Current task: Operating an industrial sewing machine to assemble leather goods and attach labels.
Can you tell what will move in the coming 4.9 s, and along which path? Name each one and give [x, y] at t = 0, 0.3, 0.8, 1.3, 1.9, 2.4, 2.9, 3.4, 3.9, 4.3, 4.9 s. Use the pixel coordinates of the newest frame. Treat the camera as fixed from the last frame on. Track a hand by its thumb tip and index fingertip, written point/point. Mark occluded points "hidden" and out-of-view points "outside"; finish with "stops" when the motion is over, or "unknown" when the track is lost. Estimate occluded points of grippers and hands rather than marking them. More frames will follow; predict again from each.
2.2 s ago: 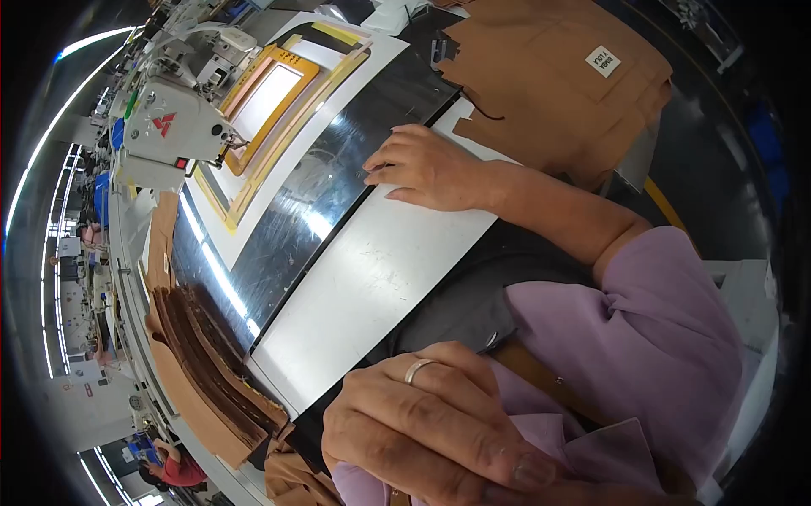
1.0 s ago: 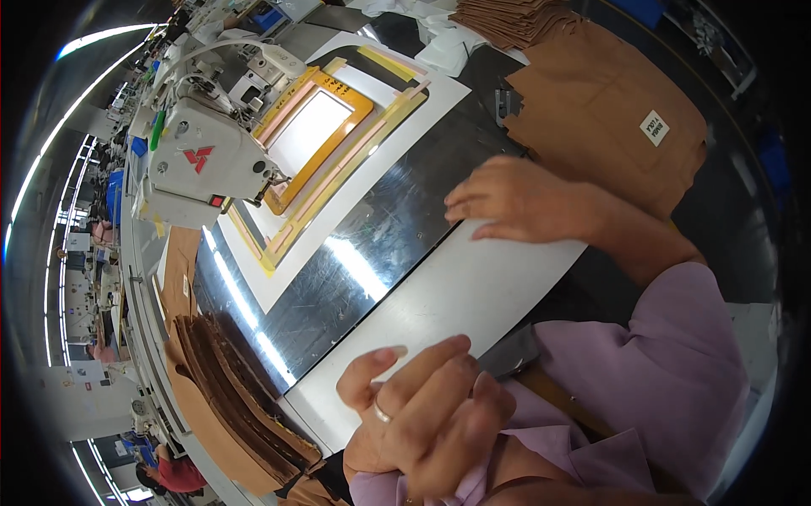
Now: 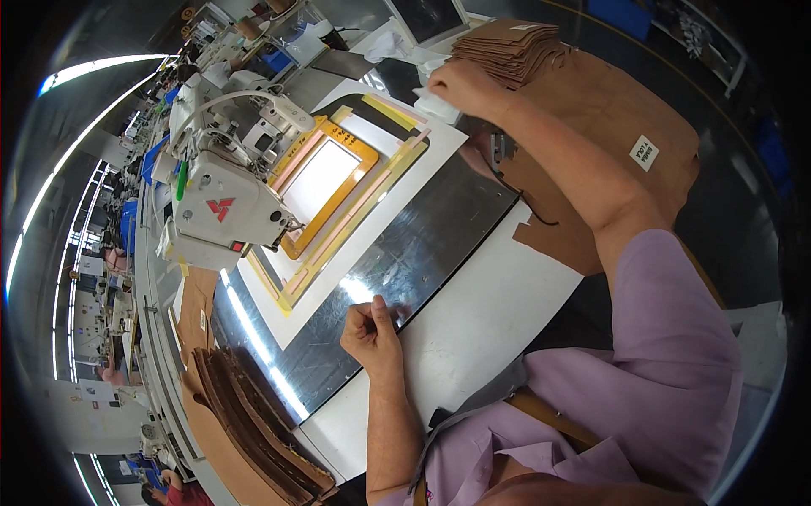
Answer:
thin white backing strip: [433, 94] [367, 254] [342, 254] [341, 220] [348, 215] [349, 211] stops
large brown fabric panel: [226, 449] [226, 449] [226, 449] [226, 449] [226, 449] [226, 449] [226, 449] [226, 449] [226, 449] [226, 449] [231, 475]
left hand: [374, 296]/[382, 316] [338, 262]/[346, 249] [319, 265]/[318, 263] [316, 259]/[301, 257] [367, 255]/[321, 236] [367, 248]/[323, 228] [371, 245]/[323, 228] [368, 237]/[323, 222] [371, 228]/[323, 216] [350, 232]/[306, 228] [179, 395]/[184, 398]
right hand: [433, 92]/[433, 92] [365, 247]/[368, 244] [353, 256]/[350, 241] [374, 187]/[381, 179] [377, 234]/[369, 195] [378, 223]/[368, 181] [377, 226]/[367, 180] [375, 214]/[372, 170] [369, 194]/[381, 158] [371, 180]/[391, 145] [377, 166]/[388, 134]

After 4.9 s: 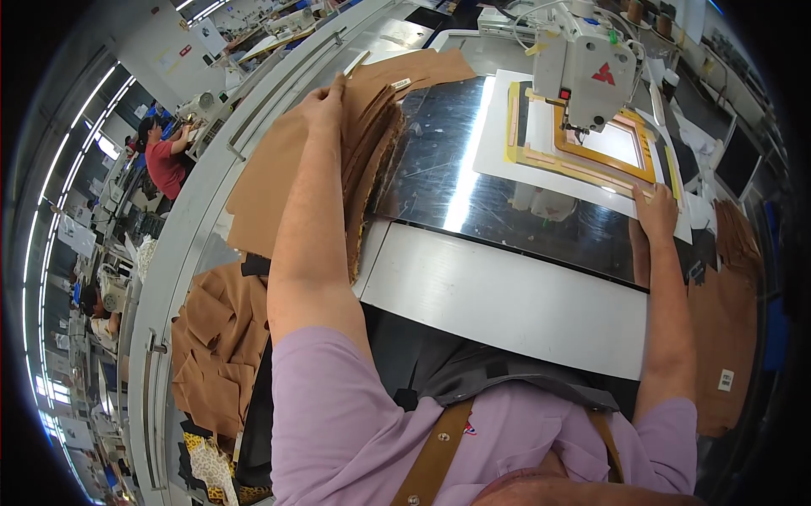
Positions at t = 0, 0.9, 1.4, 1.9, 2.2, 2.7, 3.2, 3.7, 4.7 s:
large brown fabric panel: [270, 177] [574, 269] [562, 291] [629, 371] [572, 297] [588, 257] [592, 242] [594, 239] [595, 150]
left hand: [326, 85]/[323, 92] [591, 304]/[592, 256] [569, 225]/[554, 196] [583, 355]/[608, 334] [539, 198]/[532, 193] [532, 153]/[522, 154] [534, 151]/[530, 149] [535, 159]/[526, 158] [494, 115]/[493, 107]
right hand: [631, 182]/[652, 178] [637, 204]/[635, 191] [606, 236]/[611, 228] [682, 362]/[687, 339] [675, 270]/[680, 267] [648, 200]/[654, 206] [651, 191]/[652, 192] [651, 185]/[651, 190] [638, 106]/[641, 108]

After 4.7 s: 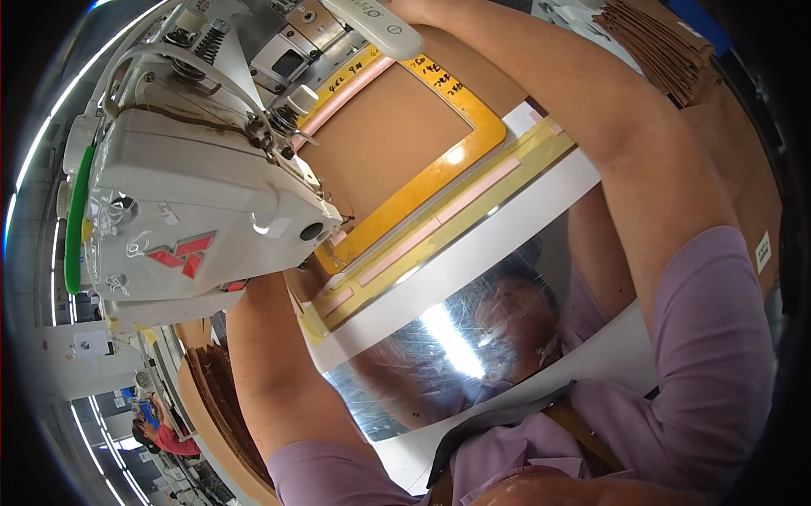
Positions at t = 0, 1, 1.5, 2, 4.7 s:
large brown fabric panel: [387, 145] [395, 133] [391, 134] [389, 137] [389, 170]
left hand: [271, 236]/[260, 230] [345, 312]/[305, 283] [343, 309]/[305, 277] [344, 307]/[302, 274] [369, 333]/[317, 298]
right hand: [382, 8]/[388, 3] [547, 141]/[540, 86] [554, 142]/[553, 102] [558, 107]/[547, 96] [566, 193]/[549, 119]

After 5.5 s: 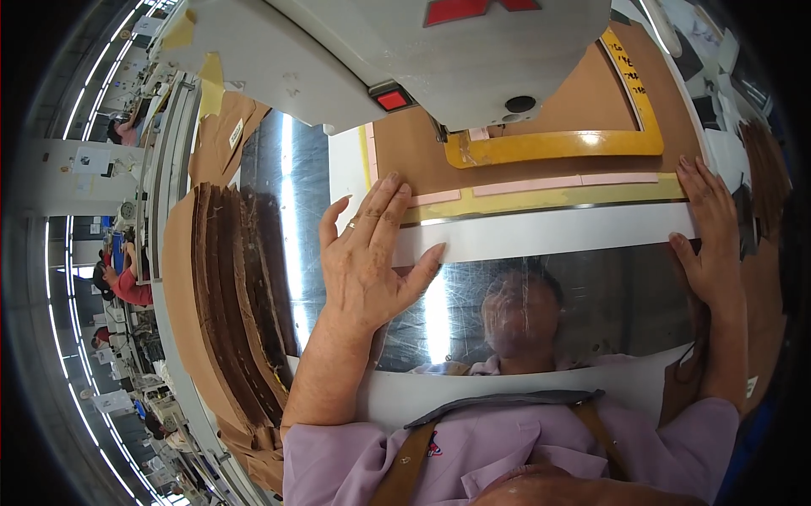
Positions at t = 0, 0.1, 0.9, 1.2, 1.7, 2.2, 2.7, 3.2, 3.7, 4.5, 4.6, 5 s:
large brown fabric panel: [558, 114] [557, 116] [589, 99] [596, 97] [590, 98] [576, 95] stops
brown pocket piece with white logo label: hidden hidden hidden hidden hidden hidden hidden hidden [631, 273] [546, 112] [530, 99] [529, 96]
left hand: [433, 247]/[404, 188] [432, 245]/[401, 185] [423, 244]/[394, 184] [420, 242]/[393, 184] [400, 233]/[388, 192] [386, 205]/[377, 182] [398, 193]/[390, 170] [400, 197]/[391, 173] [580, 197]/[562, 158] [400, 77]/[401, 64] [408, 45]/[412, 40] [460, 86]/[460, 67]
right hand: [668, 232]/[684, 167] [669, 228]/[686, 166] [670, 222]/[690, 173] [669, 222]/[690, 175] [670, 218]/[691, 176] [659, 207]/[678, 171] unknown

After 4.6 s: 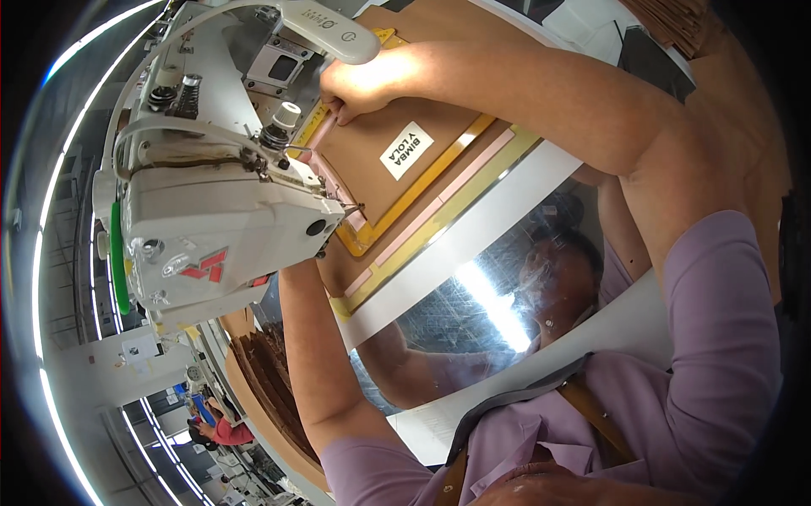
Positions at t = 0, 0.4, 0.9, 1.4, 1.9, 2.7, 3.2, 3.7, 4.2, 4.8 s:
left hand: [287, 170]/[289, 160] [341, 171]/[331, 158] [343, 171]/[328, 154] [344, 170]/[332, 167] [353, 168]/[334, 149] [391, 242]/[375, 212] [393, 240]/[371, 207] [390, 238]/[370, 216] [392, 234]/[374, 214] [448, 236]/[388, 199]
right hand: [345, 128]/[340, 113] [344, 123]/[337, 105] [348, 91]/[344, 90] [391, 58]/[384, 39] [365, 135]/[339, 125] [375, 186]/[336, 140] [391, 186]/[341, 136] [380, 186]/[340, 140] [383, 184]/[341, 140] [373, 181]/[342, 141]

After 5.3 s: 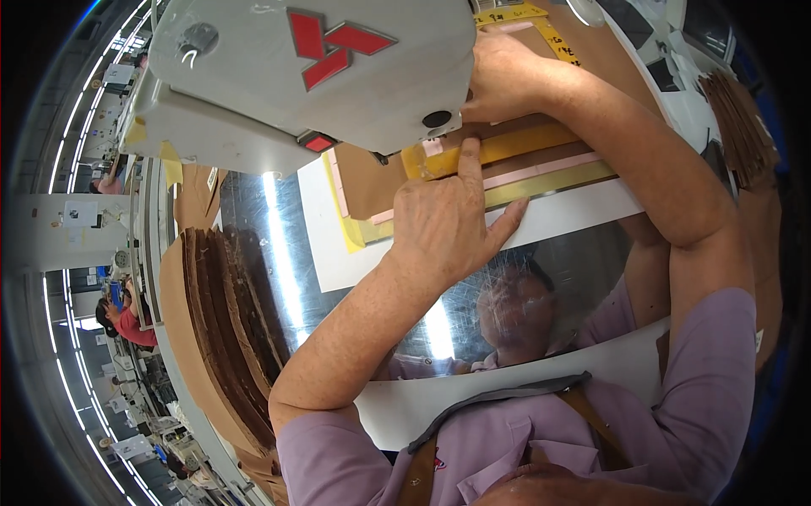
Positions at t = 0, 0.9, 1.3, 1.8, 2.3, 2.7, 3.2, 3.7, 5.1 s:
large brown fabric panel: [488, 95] [494, 92] [489, 91] [487, 85] [497, 113] [504, 135] [514, 168] [520, 192] [492, 197]
brown pocket piece with white logo label: [494, 91] [503, 88] [499, 87] [497, 83] [509, 109] [517, 133] [526, 170] [533, 193] [507, 198]
left hand: [522, 205]/[460, 148] [517, 199]/[452, 139] [514, 196]/[450, 137] [515, 193]/[453, 132] [497, 223]/[451, 161] [491, 258]/[462, 188] [496, 301]/[475, 229] [494, 319]/[481, 255] [464, 267]/[447, 188]
right hand: [448, 119]/[431, 73] [451, 119]/[433, 69] [451, 119]/[434, 69] [446, 113]/[430, 66] [449, 113]/[438, 86] [463, 122]/[442, 95] [475, 165]/[457, 134] [485, 200]/[458, 152] [534, 208]/[525, 128]

